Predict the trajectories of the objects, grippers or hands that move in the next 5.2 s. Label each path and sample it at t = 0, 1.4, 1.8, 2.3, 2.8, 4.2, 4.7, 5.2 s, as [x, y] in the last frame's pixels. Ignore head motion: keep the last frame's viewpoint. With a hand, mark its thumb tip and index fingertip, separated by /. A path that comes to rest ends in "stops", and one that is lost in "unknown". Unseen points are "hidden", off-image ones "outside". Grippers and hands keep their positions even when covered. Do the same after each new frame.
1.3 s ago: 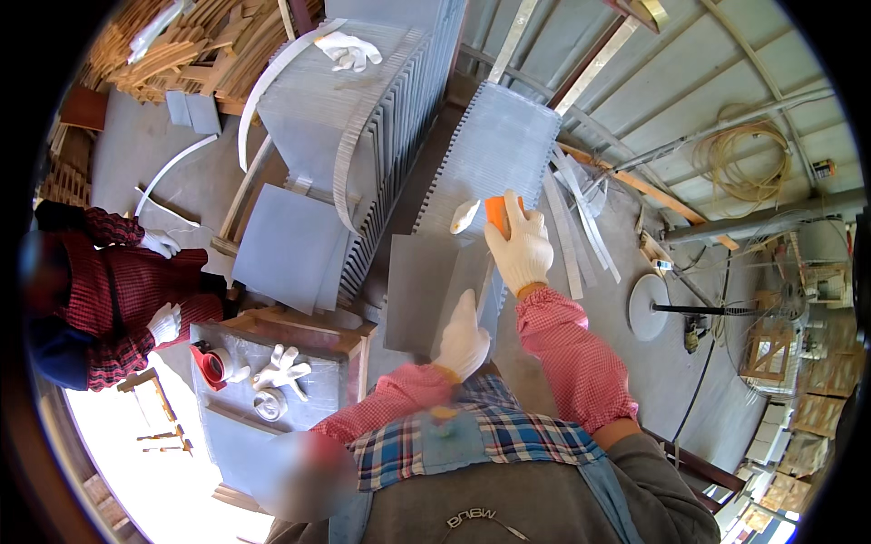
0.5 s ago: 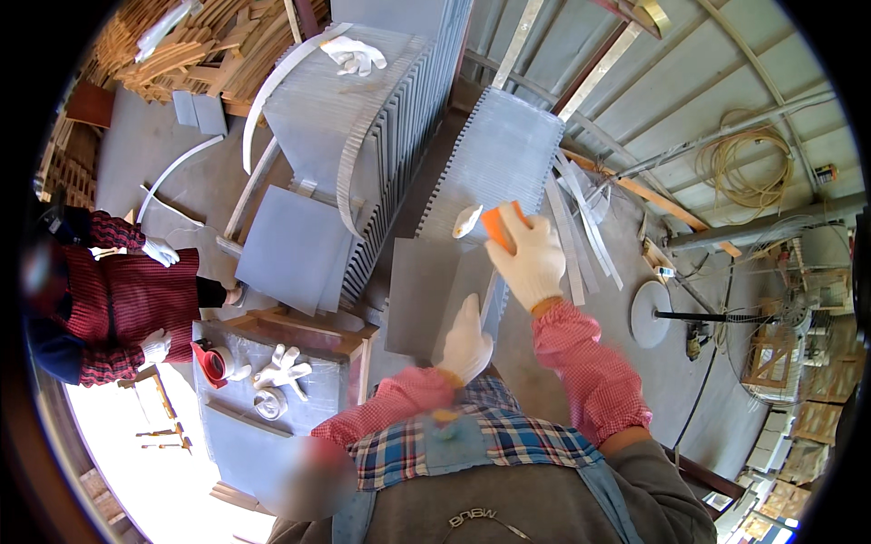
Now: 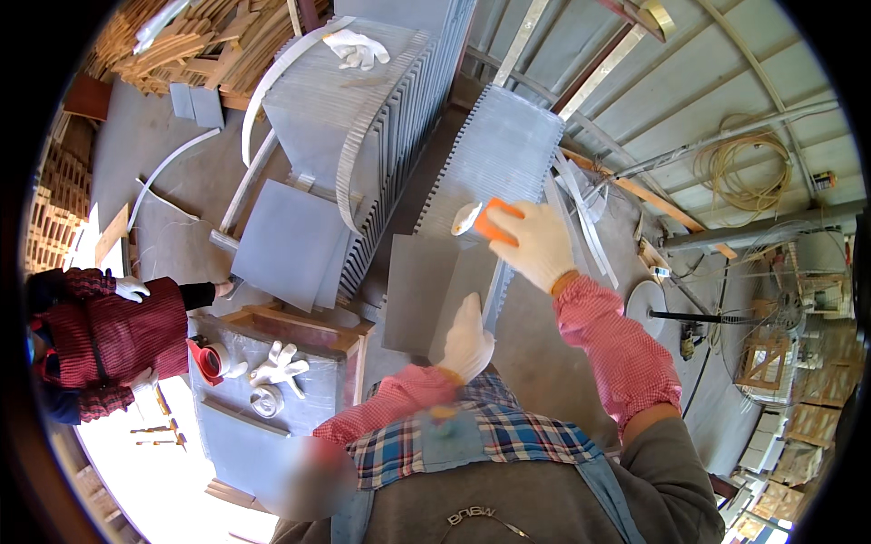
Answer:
orange sanding block: [497, 222] [491, 240] [489, 240] [501, 200] [529, 182] [500, 218] stops
thin metal scraper blade: hidden hidden hidden hidden hidden [368, 83] [368, 83] [415, 142]
left hand: [482, 333]/[475, 298] [498, 336]/[496, 309] [495, 338]/[490, 305] [491, 335]/[487, 303] [488, 334]/[486, 308] [475, 335]/[467, 333] [478, 326]/[469, 329] [470, 313]/[459, 320]
right hand: [499, 243]/[495, 216] [494, 238]/[501, 237] [491, 242]/[503, 240] [503, 201]/[496, 193] [529, 195]/[530, 170] [502, 234]/[504, 205] [432, 112]/[431, 96] [366, 83]/[373, 72]

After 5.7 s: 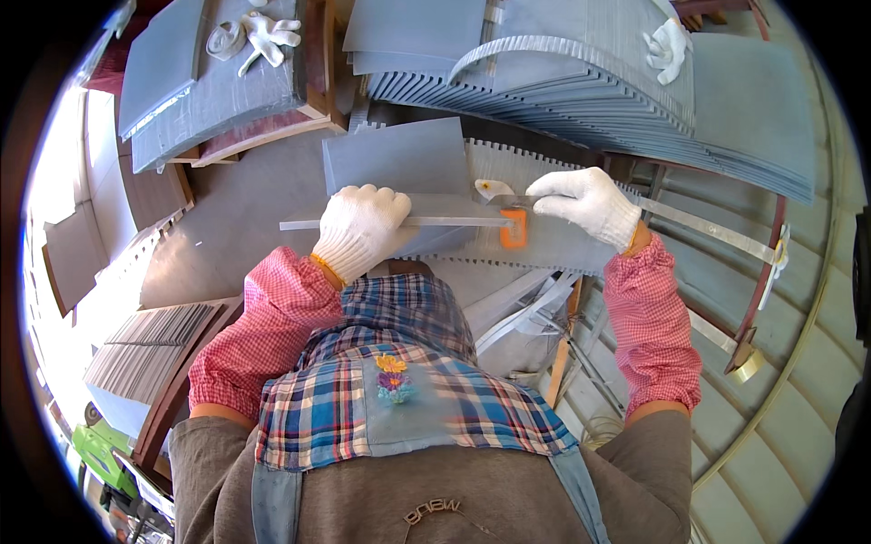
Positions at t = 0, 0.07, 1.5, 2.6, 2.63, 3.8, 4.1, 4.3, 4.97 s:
thin metal scraper blade: [514, 200] [508, 211] [486, 233] [485, 236] [486, 236] [491, 240] [492, 247] [489, 245] [488, 253]
left hand: [407, 222]/[390, 214] [407, 222]/[389, 213] [389, 214]/[370, 209] [390, 217]/[373, 214] [391, 217]/[373, 215] [378, 259]/[377, 242] [374, 261]/[377, 241] [376, 262]/[377, 242] [384, 266]/[380, 249]
right hand: [541, 209]/[533, 197] [538, 211]/[529, 200] [502, 210]/[490, 203] [503, 213]/[492, 206] [504, 213]/[494, 206] [495, 251]/[485, 265] [486, 257]/[486, 271] [480, 262]/[480, 274] [482, 264]/[478, 276]

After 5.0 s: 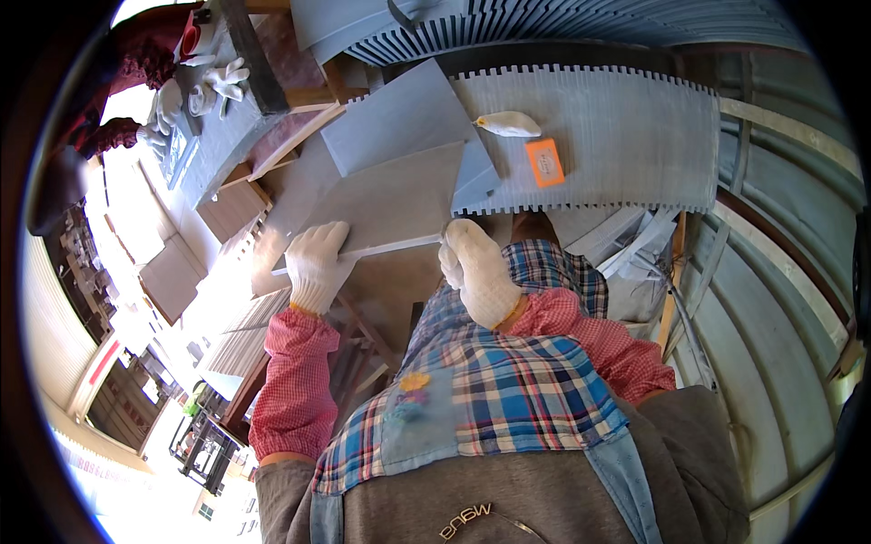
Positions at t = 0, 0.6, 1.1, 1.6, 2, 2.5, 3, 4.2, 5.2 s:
grey square tile: [381, 204] [379, 206] [380, 206] [381, 205] [380, 206] [381, 205] [381, 207] [385, 221] [372, 212]
thin metal scraper blade: [442, 212] [444, 215] [442, 220] [446, 211] [444, 214] [441, 223] [448, 215] [503, 222] hidden
left hand: [356, 245]/[344, 231] [361, 252]/[344, 230] [355, 249]/[346, 236] [355, 249]/[346, 235] [355, 249]/[347, 235] [357, 250]/[345, 239] [358, 255]/[350, 234] [374, 270]/[362, 257] [362, 248]/[346, 240]
right hand: [448, 224]/[449, 239] [450, 236]/[448, 248] [452, 237]/[448, 255] [452, 228]/[456, 245] [449, 233]/[448, 247] [450, 243]/[442, 261] [456, 234]/[456, 255] [514, 233]/[511, 238] [525, 2]/outside

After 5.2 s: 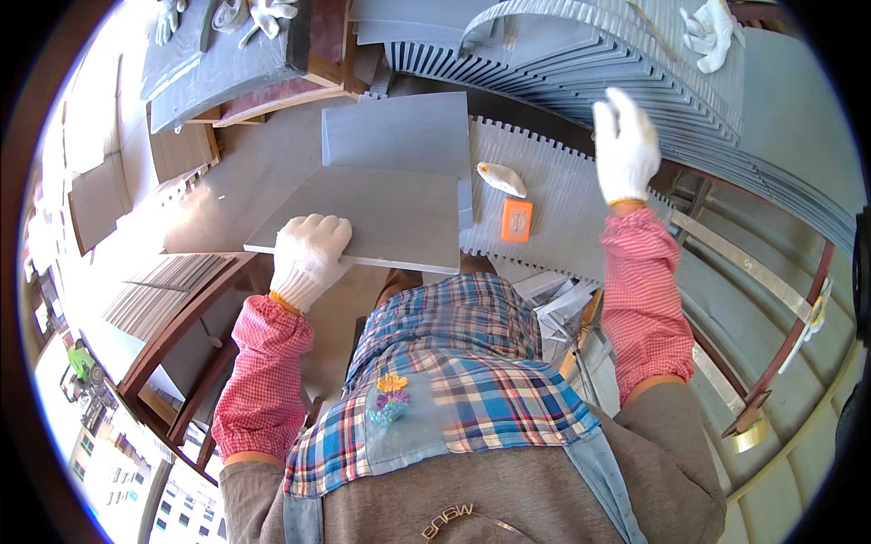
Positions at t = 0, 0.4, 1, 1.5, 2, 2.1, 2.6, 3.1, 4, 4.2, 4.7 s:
orange sanding block: [516, 220] [514, 209] [476, 232] [470, 234] [473, 230] [473, 234] [470, 241] [469, 233] [529, 203] [543, 195] [552, 199]
grey square tile: [373, 218] [390, 210] [391, 213] [394, 207] [398, 210] [397, 206] [397, 212] [396, 211] [386, 211] [378, 218] [374, 237]
left hand: [349, 249]/[338, 237] [344, 237]/[337, 224] [346, 218]/[337, 214] [346, 214]/[336, 210] [348, 216]/[338, 214] [348, 219]/[336, 216] [348, 221]/[336, 217] [347, 219]/[336, 215] [345, 230]/[338, 222] [347, 238]/[337, 229] [349, 264]/[344, 254]
right hand: [597, 104]/[610, 93] [498, 219]/[531, 198] [475, 241]/[492, 202] [471, 240]/[496, 205] [473, 237]/[492, 203] [471, 247]/[493, 207] [469, 250]/[491, 213] [469, 243]/[491, 207] [524, 210]/[543, 193] [537, 196]/[558, 180] [440, 224]/[461, 189]

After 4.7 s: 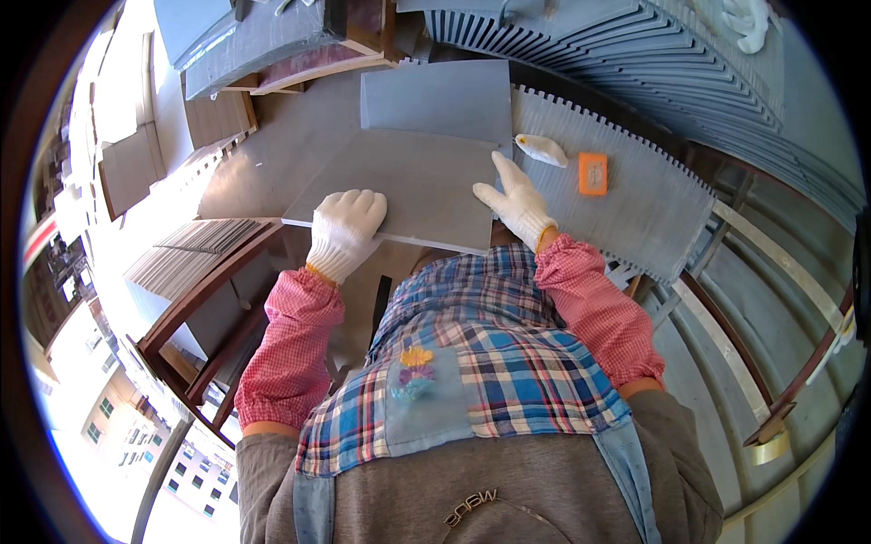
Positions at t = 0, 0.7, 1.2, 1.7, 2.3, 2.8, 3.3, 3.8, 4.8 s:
orange sanding block: [592, 174] [592, 174] [592, 174] [592, 174] [592, 174] [592, 174] [593, 171] [470, 60] outside
grey square tile: [406, 188] [396, 190] [386, 204] [403, 207] [427, 126] [432, 124] [419, 119] stops
left hand: [380, 222]/[375, 210] [380, 218]/[373, 211] [383, 249]/[373, 226] [353, 190]/[356, 205] [358, 148]/[368, 158] [368, 145]/[369, 162] [369, 150]/[356, 162] [302, 35]/[291, 35] [305, 26]/[297, 29]
right hand: [476, 186]/[499, 154] [492, 243]/[492, 232] [481, 224]/[466, 223] [478, 245]/[468, 239] [492, 172]/[508, 174] [530, 183]/[545, 180] [575, 186]/[615, 174] [467, 84]/[499, 56] outside

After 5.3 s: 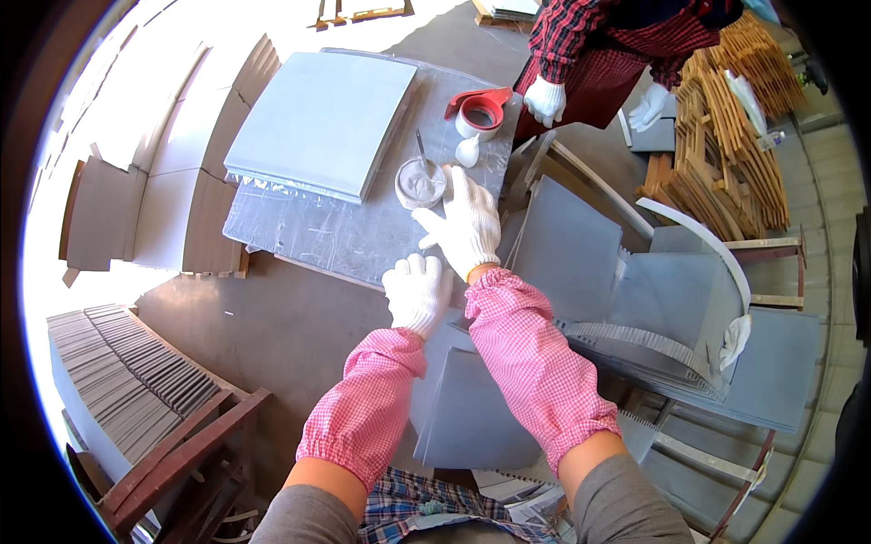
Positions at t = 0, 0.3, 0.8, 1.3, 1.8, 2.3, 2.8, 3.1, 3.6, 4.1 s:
thin metal scraper blade: [704, 341] [704, 341] [704, 341] [701, 350] [674, 328] [445, 167] hidden hidden hidden hidden
loose white work glove: [463, 223] [463, 223] [463, 223] [463, 223] [463, 223] [463, 223] [463, 223] [463, 223] [472, 219] [482, 220]
left hand: [440, 276]/[429, 270] [422, 290]/[418, 278] [429, 277]/[413, 277] [421, 276]/[407, 276] [430, 281]/[413, 280] [435, 283]/[422, 284] [435, 284]/[425, 284] [433, 285]/[424, 286] [426, 288]/[415, 281] [412, 275]/[407, 268]
right hand: [422, 216]/[453, 170] [419, 185]/[457, 157] [703, 345]/[707, 345] [704, 354]/[707, 357] [680, 345]/[679, 344] [454, 169]/[459, 168] [436, 170]/[448, 152] [448, 197]/[449, 197] [393, 204]/[449, 160] [398, 199]/[456, 156]

